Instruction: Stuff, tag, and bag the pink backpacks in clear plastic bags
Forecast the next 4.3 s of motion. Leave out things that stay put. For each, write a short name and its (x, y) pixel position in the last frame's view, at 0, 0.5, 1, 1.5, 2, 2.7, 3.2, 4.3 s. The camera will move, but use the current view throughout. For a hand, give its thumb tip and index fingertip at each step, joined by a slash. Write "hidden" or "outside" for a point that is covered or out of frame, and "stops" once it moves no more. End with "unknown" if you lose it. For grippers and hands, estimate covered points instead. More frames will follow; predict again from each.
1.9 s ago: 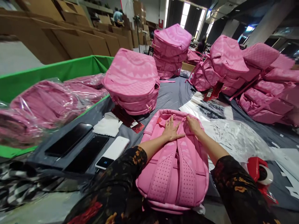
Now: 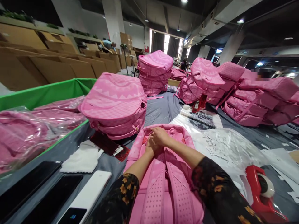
pink backpack: (164, 174) (163, 158) (164, 160) (163, 157) (163, 190) (164, 183) (166, 182) (168, 192)
clear plastic bag: (199, 120) (199, 120) (199, 120) (199, 120) (199, 120) (199, 120) (196, 120) (166, 143)
left hand: (162, 142)/(163, 134) (174, 166)/(170, 170) unknown
right hand: (152, 138)/(151, 133) (167, 151)/(167, 142) (163, 201)/(161, 198) (165, 205)/(163, 207) (177, 147)/(175, 141) (186, 131)/(187, 131) (197, 118)/(197, 122) (170, 130)/(168, 137)

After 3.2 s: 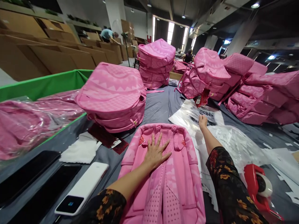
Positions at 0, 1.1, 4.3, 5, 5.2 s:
pink backpack: (163, 175) (163, 188) (158, 181) (163, 138) (163, 138)
clear plastic bag: (196, 116) (163, 139) (158, 184) (159, 150) (159, 150)
left hand: (170, 152)/(169, 140) (150, 153)/(145, 136) unknown
right hand: (198, 114)/(197, 118) (167, 126)/(166, 133) outside (183, 203)/(185, 187) (182, 198)/(183, 180)

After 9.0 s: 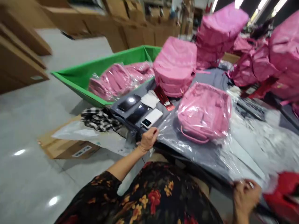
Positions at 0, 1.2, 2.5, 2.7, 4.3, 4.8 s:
clear plastic bag: (201, 124) (201, 125) (201, 119) (200, 120) (200, 116) (200, 117)
left hand: (158, 131)/(158, 133) (160, 131)/(159, 135) (188, 135)/(187, 127) (197, 141)/(193, 135) (200, 138)/(190, 137) (198, 134)/(191, 134)

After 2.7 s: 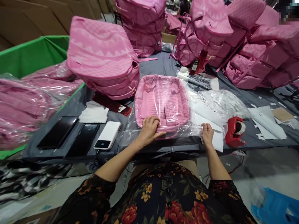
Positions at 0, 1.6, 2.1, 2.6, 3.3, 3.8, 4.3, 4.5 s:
left hand: (166, 131)/(160, 127) (166, 127)/(157, 131) (164, 124)/(158, 126) (163, 124)/(158, 126) (147, 124)/(145, 127) stops
right hand: (204, 122)/(201, 125) (242, 143)/(242, 151) (186, 126)/(190, 127) (174, 121)/(177, 114) (206, 123)/(207, 124) (242, 137)/(244, 141) (245, 145)/(245, 148) (240, 140)/(239, 148)

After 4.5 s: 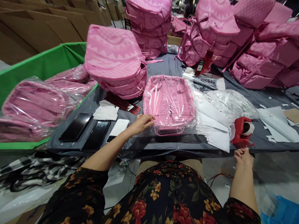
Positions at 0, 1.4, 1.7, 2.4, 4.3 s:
pink backpack: (169, 104) (169, 104) (174, 104) outside (62, 58)
clear plastic bag: (169, 106) (169, 106) (175, 106) outside (62, 58)
pink backpack: (114, 55) (114, 55) (114, 55) (114, 55) (221, 92)
left hand: (154, 122)/(153, 124) (148, 106)/(146, 107) (158, 109)/(154, 98) outside/(4, 44) unknown
right hand: (247, 142)/(246, 150) (175, 120)/(178, 119) (176, 130)/(189, 117) outside (244, 117)/(245, 129)

